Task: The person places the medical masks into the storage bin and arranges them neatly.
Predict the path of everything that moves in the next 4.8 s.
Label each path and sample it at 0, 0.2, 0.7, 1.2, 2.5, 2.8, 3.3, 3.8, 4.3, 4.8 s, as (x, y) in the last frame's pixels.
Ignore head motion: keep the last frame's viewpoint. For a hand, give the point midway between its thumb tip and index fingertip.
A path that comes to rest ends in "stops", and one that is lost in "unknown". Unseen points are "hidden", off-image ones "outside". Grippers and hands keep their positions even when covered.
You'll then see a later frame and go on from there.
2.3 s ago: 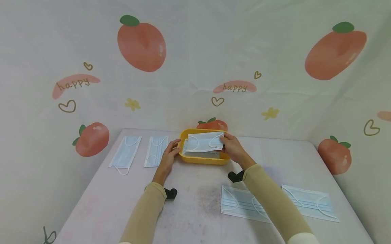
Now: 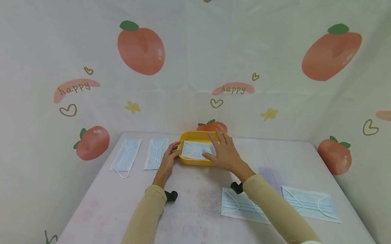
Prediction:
light blue medical mask: (246, 205) (246, 205) (246, 205) (246, 205) (246, 205) (246, 205) (244, 204) (243, 198) (241, 192) (237, 175)

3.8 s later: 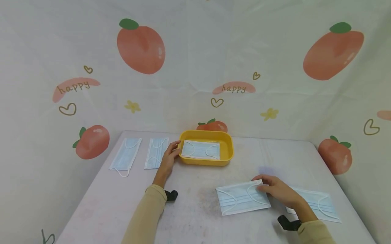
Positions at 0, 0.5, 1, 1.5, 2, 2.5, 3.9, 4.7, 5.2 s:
light blue medical mask: (243, 197) (241, 191) (238, 174) (232, 163) (226, 148) (218, 139) (200, 143) (200, 146) (201, 148)
right hand: (253, 186) (255, 180) (254, 165) (252, 154) (247, 143) (238, 133) (216, 136) (214, 137) (207, 138)

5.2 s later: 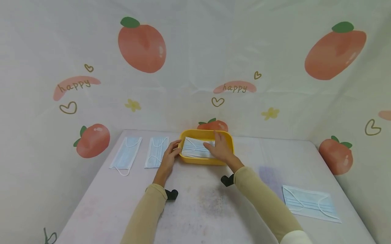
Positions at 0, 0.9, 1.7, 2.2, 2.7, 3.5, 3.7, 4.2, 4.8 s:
right hand: (207, 138) (207, 148) (229, 156) (247, 159) (270, 163) (305, 180) (309, 184) (311, 194) (316, 197)

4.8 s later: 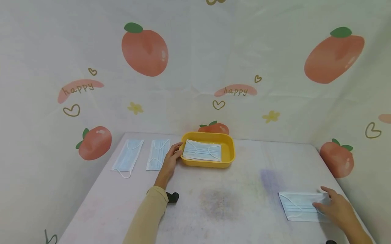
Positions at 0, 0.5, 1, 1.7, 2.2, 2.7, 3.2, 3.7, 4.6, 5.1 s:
light blue medical mask: (307, 207) (303, 201) (294, 195) (283, 178) (273, 168) (262, 157) (253, 152) (242, 149) (222, 145) (213, 142)
right hand: (318, 200) (319, 199) (310, 191) (302, 174) unknown

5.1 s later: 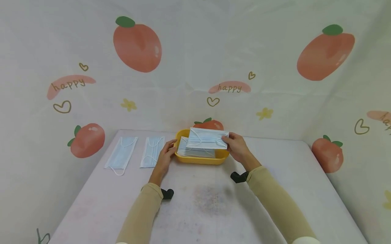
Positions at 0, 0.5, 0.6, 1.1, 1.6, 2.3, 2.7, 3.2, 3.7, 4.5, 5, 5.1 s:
light blue medical mask: (208, 139) (199, 141) (199, 141) (196, 142) (197, 145) stops
right hand: (222, 134) (212, 136) (211, 136) (207, 137) (207, 137) (200, 136) (199, 139) (210, 143) (219, 148) stops

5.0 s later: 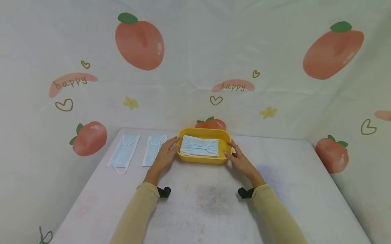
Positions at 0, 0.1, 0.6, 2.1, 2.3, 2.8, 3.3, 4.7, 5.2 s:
light blue medical mask: (154, 150) (154, 150) (154, 150) (154, 150) (157, 150) (158, 149) (156, 148) (164, 135) (176, 134)
left hand: (177, 142) (176, 141) (170, 142) (150, 153) (148, 154) (143, 153) (143, 152) (144, 136) (156, 131)

